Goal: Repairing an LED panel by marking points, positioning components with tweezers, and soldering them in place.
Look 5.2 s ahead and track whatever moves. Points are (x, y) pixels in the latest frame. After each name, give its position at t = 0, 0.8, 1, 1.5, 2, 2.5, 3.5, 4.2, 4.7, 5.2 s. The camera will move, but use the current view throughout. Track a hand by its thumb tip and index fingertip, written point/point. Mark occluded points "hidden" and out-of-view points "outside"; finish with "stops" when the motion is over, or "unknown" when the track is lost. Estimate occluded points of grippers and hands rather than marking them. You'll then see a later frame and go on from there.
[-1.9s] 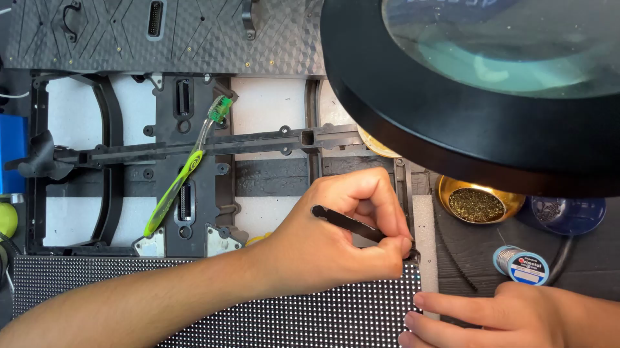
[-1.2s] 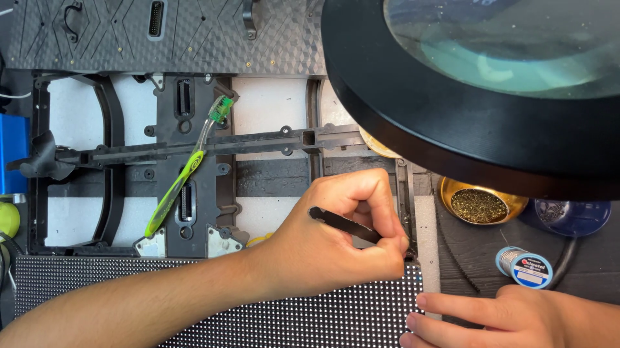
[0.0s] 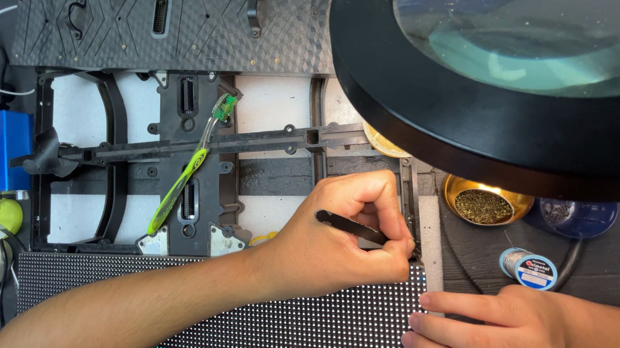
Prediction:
right hand: (455, 335)/(420, 336) (443, 330)/(414, 336) (451, 337)/(417, 339) (436, 332)/(413, 336) (437, 332)/(411, 335) (438, 330)/(412, 337) (433, 335)/(409, 334) stops

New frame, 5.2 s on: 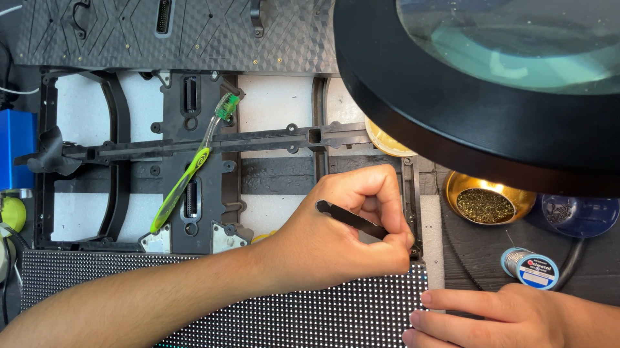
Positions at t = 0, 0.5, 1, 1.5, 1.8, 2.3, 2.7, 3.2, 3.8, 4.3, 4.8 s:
black tweezers: (363, 224) (365, 226) (361, 217) (333, 201) (302, 172) (311, 183) (375, 231) (388, 218) (390, 225) stops
round tub of yellow flux: (387, 142) (387, 142) (387, 142) (387, 142) (387, 142) (414, 142) (427, 176) (429, 177) stops
left hand: (405, 243)/(392, 232) (407, 246)/(394, 234) (413, 221)/(390, 211) (381, 191)/(386, 177) (346, 183)/(347, 178) (331, 199)/(346, 168) (396, 234)/(413, 215) (411, 218)/(429, 212) (416, 221)/(437, 216) (417, 224)/(438, 224) (410, 227)/(430, 223)
right hand: (433, 334)/(412, 333) (434, 335)/(413, 334) (437, 342)/(417, 337) outside/(452, 347) (470, 246)/(508, 214) (400, 197)/(454, 115) (420, 213)/(467, 154) (416, 209)/(471, 160) (417, 209)/(465, 156) stops

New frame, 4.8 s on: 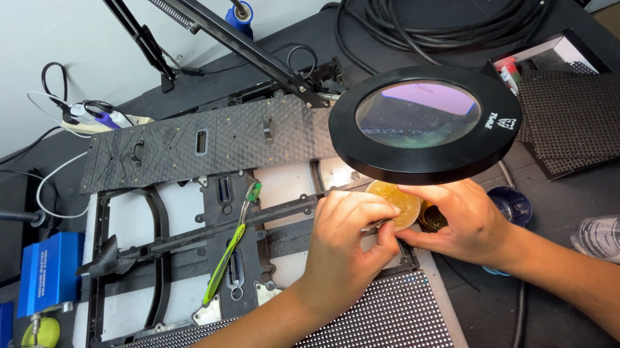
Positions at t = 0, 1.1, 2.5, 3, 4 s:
black tweezers: (376, 224) (370, 217) (362, 217) (392, 248) (401, 239)
left hand: (388, 225)/(394, 216) (377, 222)/(383, 210) (375, 222)/(376, 211) (405, 253)/(411, 249) (406, 244)/(417, 238)
right hand: (396, 224)/(405, 186) (395, 227)/(405, 186) (395, 231)/(406, 182) (425, 227)/(426, 197) (495, 317)/(487, 304)

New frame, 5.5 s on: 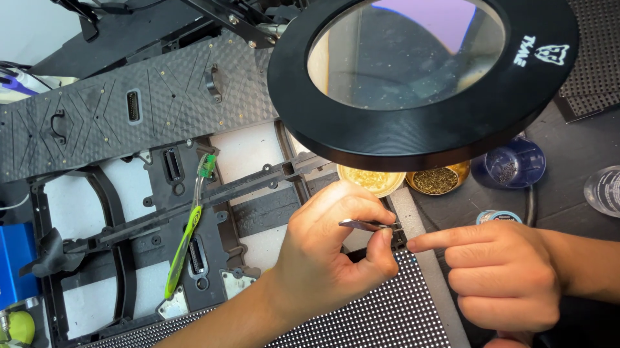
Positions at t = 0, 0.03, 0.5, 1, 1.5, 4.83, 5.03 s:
black tweezers: (368, 225) (368, 225) (369, 226) (355, 217) (447, 266) (195, 243) (195, 243)
left hand: (379, 228)/(385, 221) (379, 228)/(385, 221) (378, 229)/(388, 221) (380, 236)/(378, 231) outside unknown
right hand: outside/(487, 304) outside/(486, 305) outside/(482, 306) (454, 316)/(447, 258) (463, 324)/(444, 252) (460, 234)/(441, 180) (456, 237)/(437, 181)

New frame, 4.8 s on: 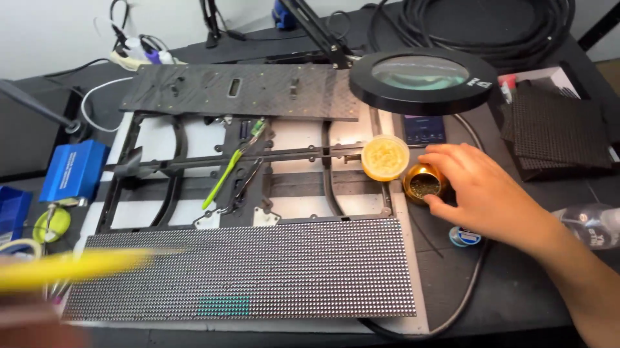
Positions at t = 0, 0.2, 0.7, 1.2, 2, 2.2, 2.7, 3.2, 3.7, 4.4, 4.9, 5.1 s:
blue and yellow soldering iron: hidden (331, 247) (400, 190) (345, 159) (323, 162) (328, 158) (338, 148) (353, 151) (357, 151) stops
blue spool of solder wire: (465, 235) (465, 235) (465, 235) (465, 235) (447, 197) (442, 195) (443, 208) (447, 216) stops
right hand: (428, 197)/(423, 161) (426, 207)/(421, 164) (428, 206)/(426, 165) (457, 217)/(473, 178) (437, 211)/(435, 189) (427, 205)/(425, 193) (412, 207)/(422, 203) (415, 210)/(429, 209) stops

